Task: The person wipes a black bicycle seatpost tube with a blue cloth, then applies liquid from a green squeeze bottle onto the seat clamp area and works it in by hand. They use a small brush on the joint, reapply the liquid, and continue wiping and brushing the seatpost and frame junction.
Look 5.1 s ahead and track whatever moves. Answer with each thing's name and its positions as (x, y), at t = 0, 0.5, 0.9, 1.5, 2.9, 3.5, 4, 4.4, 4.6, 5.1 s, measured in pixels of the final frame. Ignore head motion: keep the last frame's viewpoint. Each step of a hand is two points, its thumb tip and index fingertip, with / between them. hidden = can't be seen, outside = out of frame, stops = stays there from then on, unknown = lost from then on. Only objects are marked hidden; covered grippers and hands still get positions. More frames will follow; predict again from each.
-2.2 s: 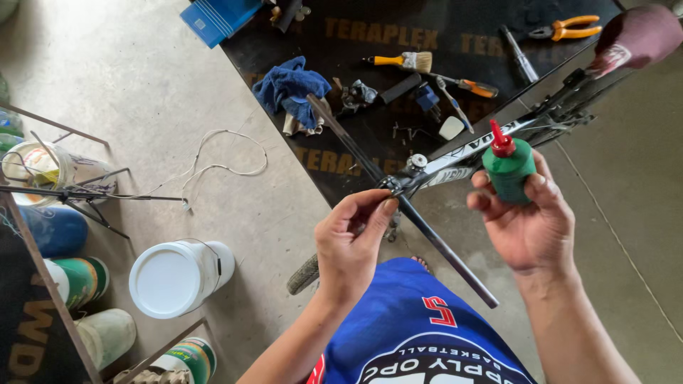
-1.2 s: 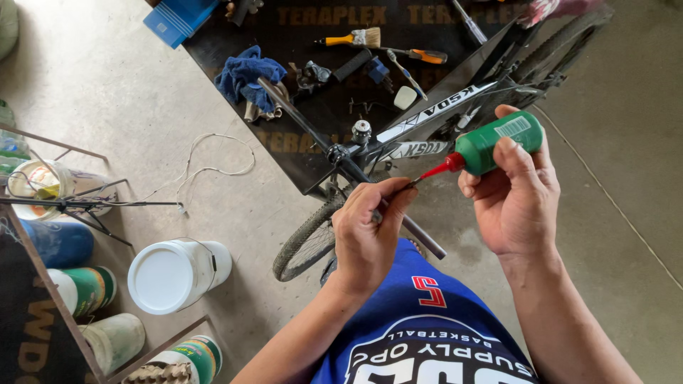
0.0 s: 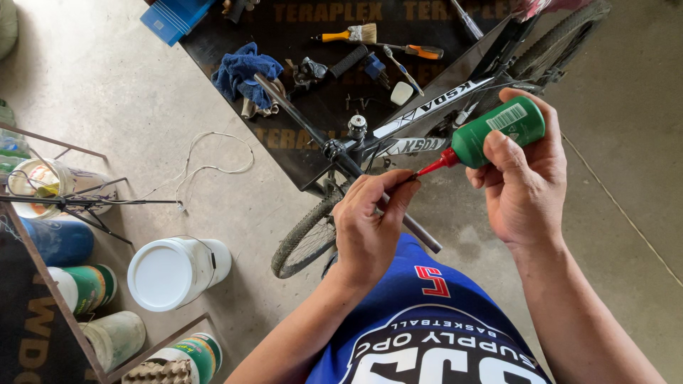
green squeeze bottle with red nozzle: (495, 132) (493, 133) (491, 132) (494, 131) (482, 138) (403, 102) (359, 82) stops
small dark bolt: (412, 176) (410, 176) (410, 178) (410, 176) (400, 173) (307, 192) (292, 178) (305, 183) (311, 177) (324, 165)
left hand: (414, 185)/(407, 174) (414, 186)/(407, 174) (413, 186)/(407, 174) (413, 185)/(406, 173) (398, 182)/(390, 173) (306, 201)/(303, 196) (289, 184)/(289, 181) (302, 188)/(301, 186) (312, 186)/(312, 185) (319, 167)/(319, 166)
right hand: (494, 135)/(506, 99) (491, 137)/(506, 99) (489, 139)/(503, 104) (491, 138)/(507, 102) (499, 130)/(486, 120) (399, 110)/(406, 97) (359, 94)/(367, 76) (374, 95)/(380, 74) (392, 107)/(396, 100) (353, 174)/(356, 165)

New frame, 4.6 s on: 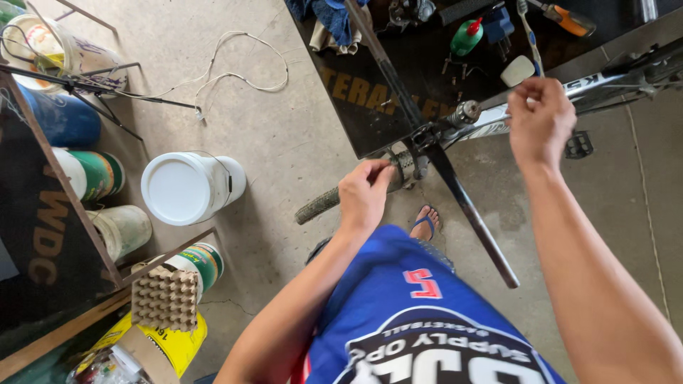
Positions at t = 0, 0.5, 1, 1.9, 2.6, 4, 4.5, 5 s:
small dark bolt: (394, 160) (400, 137) (403, 132) (405, 133) (405, 130) hidden hidden hidden
left hand: (389, 167)/(386, 164) (396, 140)/(393, 136) (399, 134)/(395, 129) (400, 133)/(399, 130) (400, 132)/(398, 128) (403, 132)/(400, 136) stops
right hand: (514, 93)/(522, 86) (465, 185)/(470, 174) (448, 194)/(454, 180) (434, 205)/(441, 191) stops

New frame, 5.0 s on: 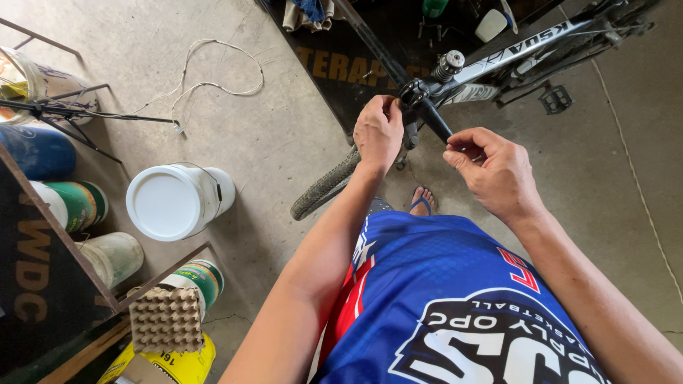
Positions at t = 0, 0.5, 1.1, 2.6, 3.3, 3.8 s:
small dark bolt: hidden hidden hidden hidden (344, 121) (453, 116)
white and blue toothbrush: (507, 10) (507, 10) (507, 10) (507, 10) outside (564, 2)
left hand: (397, 101)/(393, 104) (398, 104)/(393, 101) (402, 101)/(398, 108) (388, 96)/(384, 83) (336, 122)/(335, 118) (444, 122)/(446, 114)
right hand: (447, 154)/(451, 141) (445, 153)/(449, 141) (444, 153)/(449, 142) (498, 99)/(498, 96) (500, 14)/(512, 3) (571, 36)/(564, 36)

